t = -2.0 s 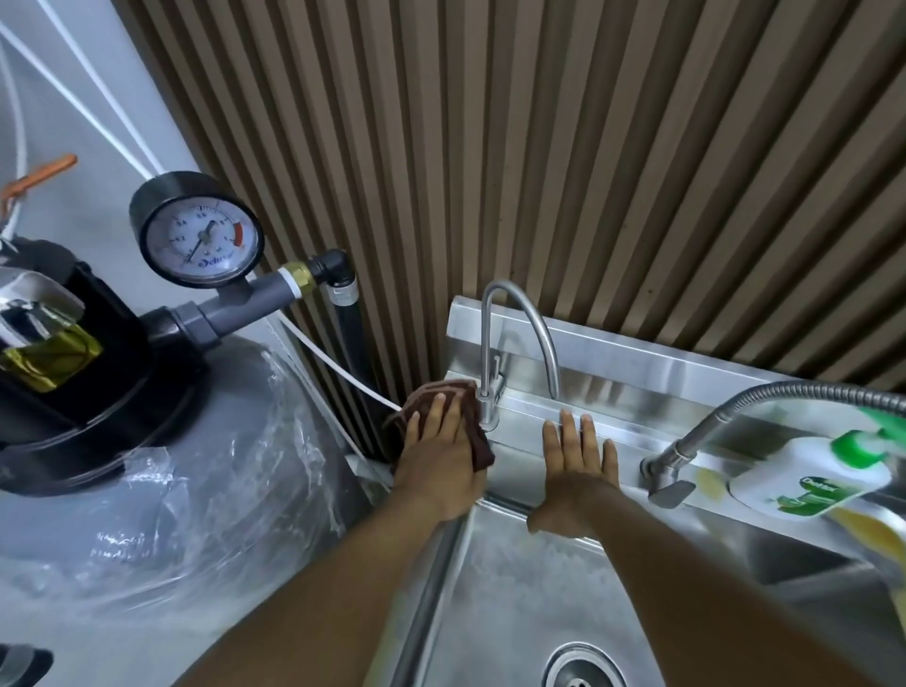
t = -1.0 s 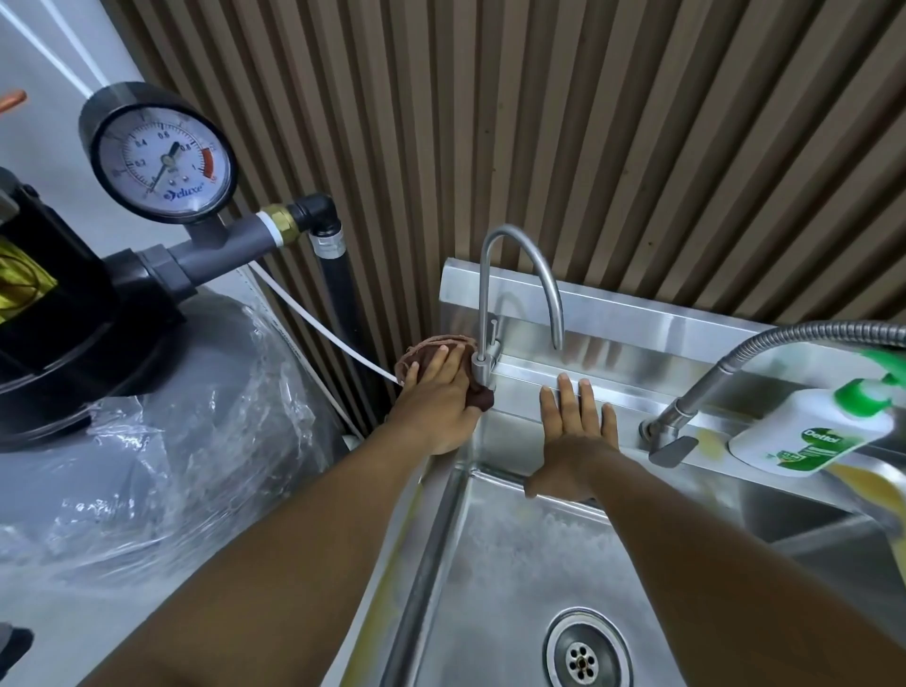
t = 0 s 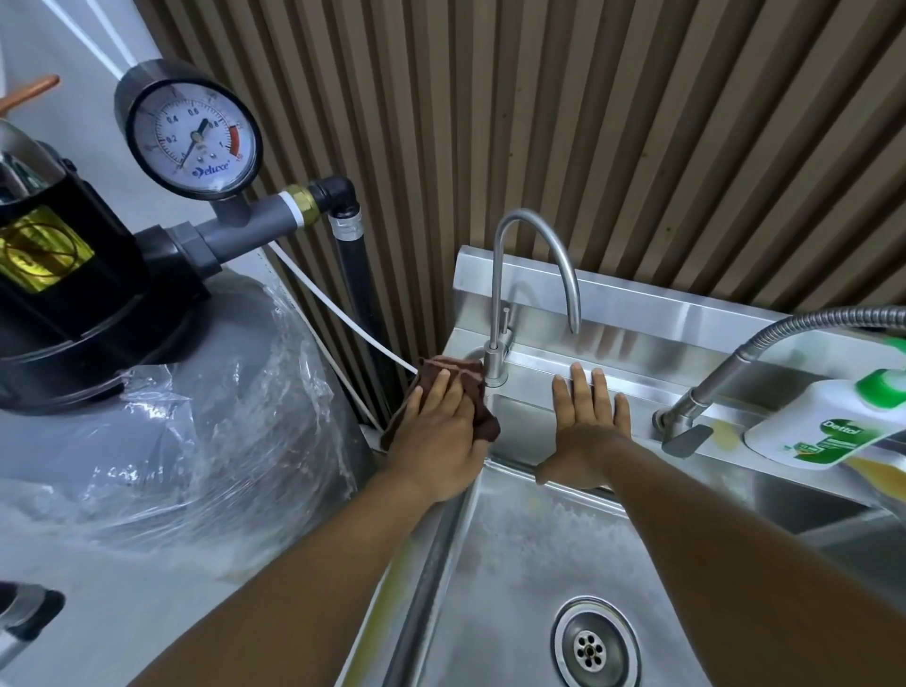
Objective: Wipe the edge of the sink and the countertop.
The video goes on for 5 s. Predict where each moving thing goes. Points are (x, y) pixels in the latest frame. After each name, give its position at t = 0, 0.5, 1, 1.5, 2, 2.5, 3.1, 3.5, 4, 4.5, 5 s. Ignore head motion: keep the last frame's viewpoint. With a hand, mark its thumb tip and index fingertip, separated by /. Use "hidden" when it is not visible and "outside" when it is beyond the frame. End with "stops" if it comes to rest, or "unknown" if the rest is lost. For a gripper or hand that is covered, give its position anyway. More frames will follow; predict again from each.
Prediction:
brown cleaning cloth: (446, 399) (450, 414) (448, 412) (446, 405) (430, 452) (428, 460) (432, 454) (436, 446) (411, 507) (442, 419) (441, 427)
left hand: (483, 430)/(470, 385) (498, 450)/(475, 386) (495, 443)/(468, 383) (493, 433)/(470, 377) (486, 495)/(459, 430) (482, 506)/(458, 446) (488, 496)/(468, 433) (495, 480)/(473, 419) (475, 551)/(447, 484) (485, 443)/(456, 394) (498, 478)/(488, 424)
right hand: (540, 476)/(561, 378) (542, 476)/(561, 378) (546, 479)/(562, 379) (542, 480)/(562, 378) (556, 478)/(558, 376) (566, 452)/(546, 375) (576, 453)/(547, 376) (570, 458)/(547, 376) (567, 462)/(547, 377) (567, 463)/(547, 377) (579, 458)/(549, 377)

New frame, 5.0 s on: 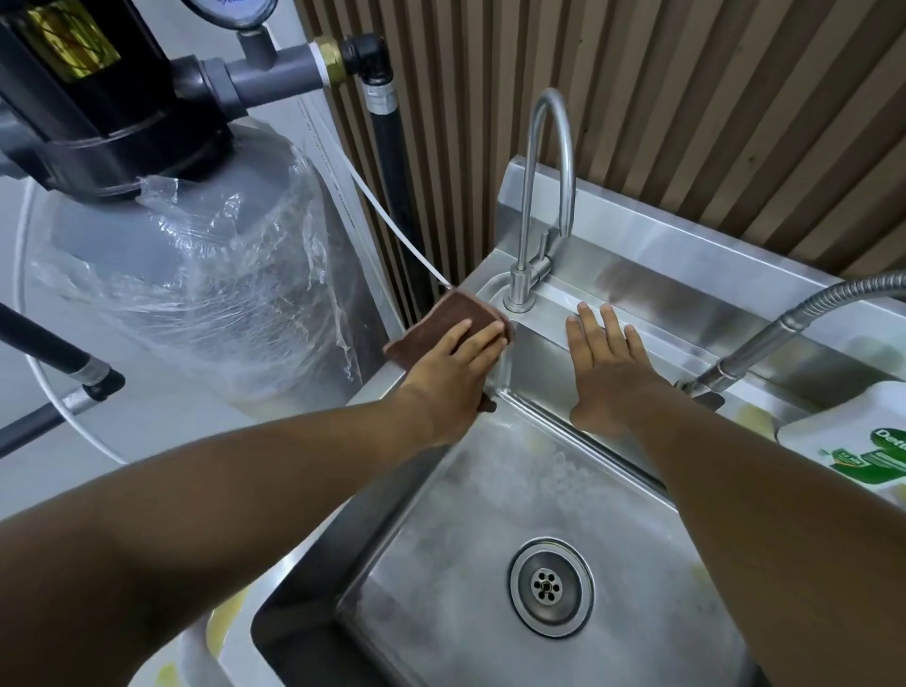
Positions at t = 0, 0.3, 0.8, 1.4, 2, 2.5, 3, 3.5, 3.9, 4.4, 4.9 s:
brown cleaning cloth: (450, 337) (438, 350) (417, 374) (386, 408) (429, 371) (358, 452) (369, 433) (351, 459) (314, 500) (332, 468) (322, 504)
right hand: (582, 404)/(576, 316) (587, 401)/(575, 315) (588, 402)/(576, 315) (582, 405)/(575, 317) (584, 402)/(574, 317) (578, 398)/(575, 323) (570, 405)/(577, 326) (380, 564)/(395, 466) (307, 618)/(336, 519) (323, 564)/(354, 471) (310, 556)/(316, 529)

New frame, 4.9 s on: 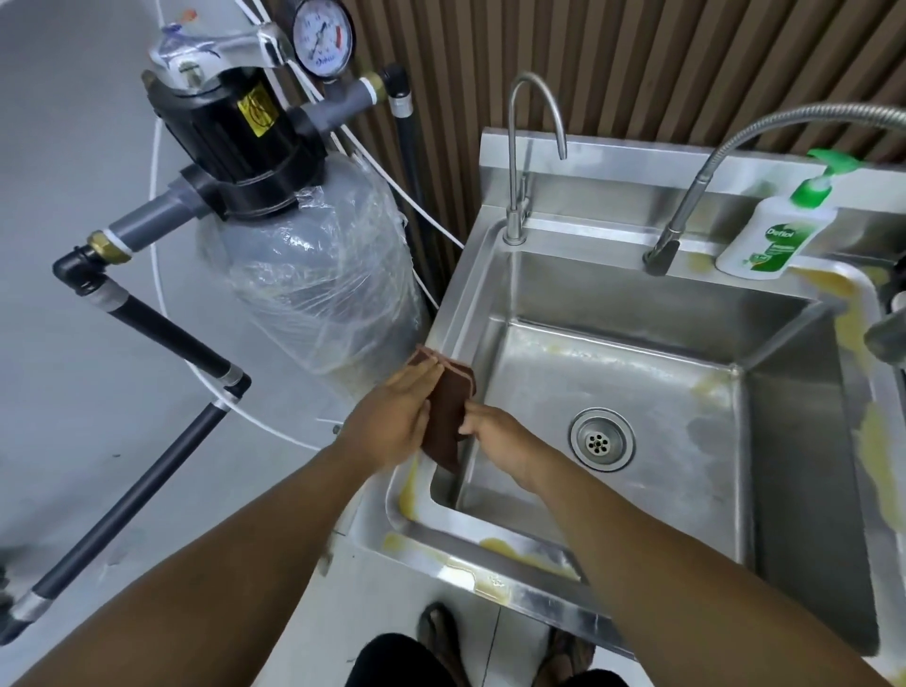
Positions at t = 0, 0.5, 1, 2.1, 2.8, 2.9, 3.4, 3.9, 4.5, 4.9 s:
brown cleaning cloth: (446, 402) (439, 398) (436, 414) (423, 506) (423, 501) (422, 505) (427, 516) (431, 523) (446, 538) (429, 521)
left hand: (427, 402)/(434, 369) (442, 417)/(438, 370) (448, 439)/(448, 389) (402, 500)/(401, 504) (412, 527)/(403, 481) (413, 541)/(400, 484) (448, 561)/(399, 485) (464, 570)/(405, 499) (484, 582)/(420, 510) (462, 556)/(388, 496)
right hand: (457, 432)/(444, 427) (460, 377)/(433, 396) (457, 378)/(420, 401) (464, 492)/(435, 495) (448, 545)/(467, 489) (447, 582)/(474, 493) (483, 622)/(519, 494) (485, 612)/(520, 533) (510, 617)/(542, 534) (512, 615)/(546, 539)

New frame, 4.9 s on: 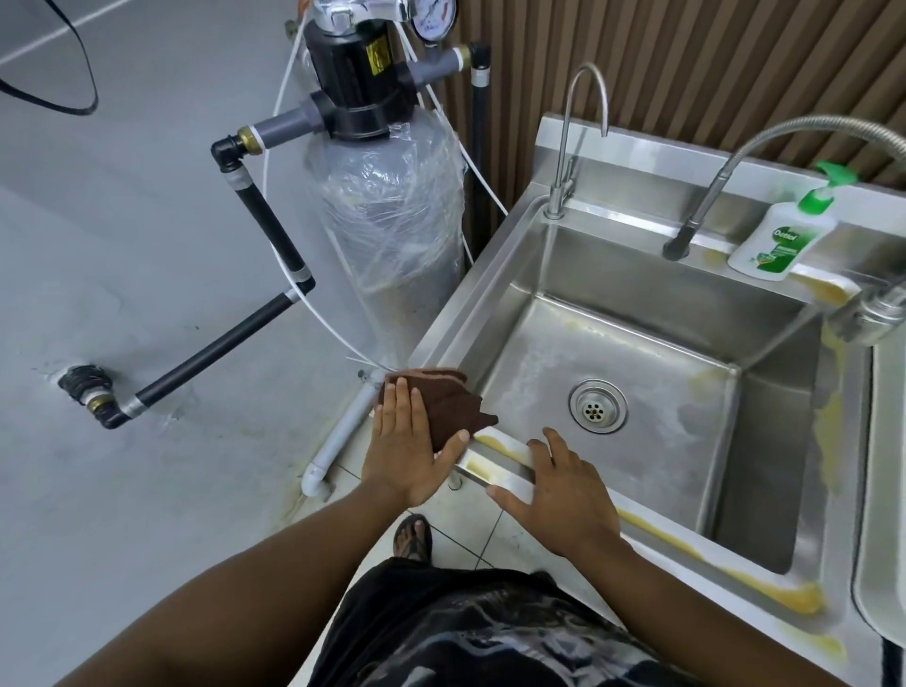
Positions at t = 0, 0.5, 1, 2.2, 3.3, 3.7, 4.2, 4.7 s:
brown cleaning cloth: (440, 405) (451, 407) (448, 420) (450, 416) (477, 437) (514, 465) (562, 494) (479, 448)
left hand: (462, 429)/(410, 386) (474, 428)/(433, 380) (468, 454)/(422, 399) (464, 430)/(434, 385) (491, 473)/(473, 408) (516, 494)/(508, 426) (565, 548)/(562, 476) (501, 438)/(464, 420)
right hand: (493, 485)/(531, 446) (494, 486)/(538, 458) (494, 485)/(537, 458) (495, 487)/(538, 459) (522, 492)/(576, 439) (550, 508)/(603, 456) (554, 503)/(599, 459) (552, 508)/(597, 461)

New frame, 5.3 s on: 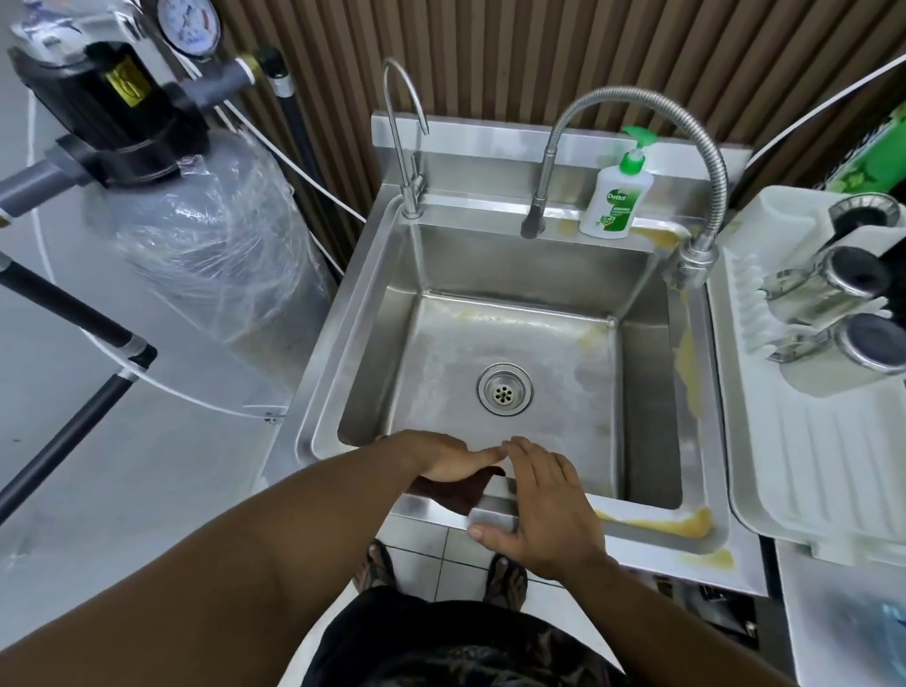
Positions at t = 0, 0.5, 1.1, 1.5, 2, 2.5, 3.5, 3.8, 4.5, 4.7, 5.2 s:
brown cleaning cloth: (453, 486) (423, 481) (426, 493) (408, 485) (470, 502) (557, 520) (557, 526) (522, 516) (645, 530) (646, 535) (705, 546)
left hand: (514, 448)/(459, 494) (457, 507)/(445, 456) (448, 538)/(455, 474) (423, 516)/(439, 461) (493, 533)/(506, 476) (582, 555)/(593, 493) (536, 506)/(528, 439) (456, 450)/(445, 425) (467, 452)/(452, 418) (527, 451)/(511, 420) (549, 462)/(525, 428)
right hand: (466, 520)/(507, 453) (467, 522)/(506, 438) (471, 514)/(511, 438) (515, 499)/(565, 440) (563, 489)/(602, 444) (620, 500)/(652, 451) (613, 518)/(643, 463) (530, 490)/(574, 444) (589, 511)/(627, 463) (590, 500)/(655, 471) (665, 554)/(737, 546)

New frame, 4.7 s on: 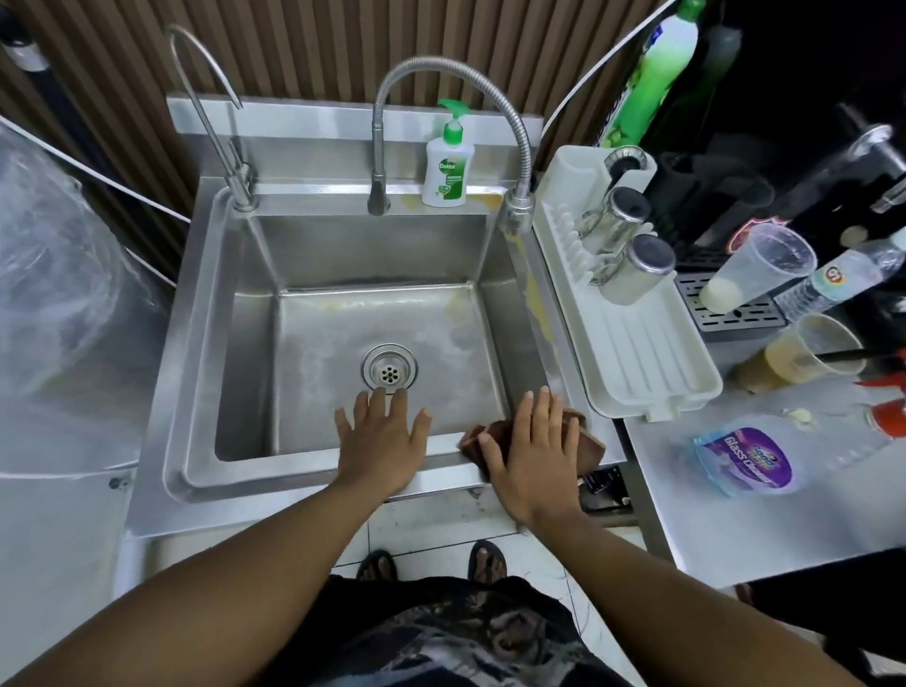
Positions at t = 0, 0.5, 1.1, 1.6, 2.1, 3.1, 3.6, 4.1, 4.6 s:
brown cleaning cloth: (535, 446) (579, 439) (560, 438) (563, 425) (530, 442) (492, 447) (519, 431) (550, 440) (567, 444)
left hand: (423, 410)/(401, 389) (445, 414)/(417, 393) (444, 413)/(416, 393) (444, 413)/(417, 392) (434, 413)/(417, 395) (429, 402)/(410, 384) (424, 399)/(408, 382) (431, 403)/(415, 389) (436, 407)/(417, 388)
right hand: (486, 433)/(530, 393) (552, 455)/(600, 432) (511, 439)/(574, 421) (532, 438)/(568, 409) (511, 465)/(542, 425) (459, 479)/(473, 425) (481, 423)/(489, 437) (543, 471)/(554, 434) (570, 480)/(580, 434)

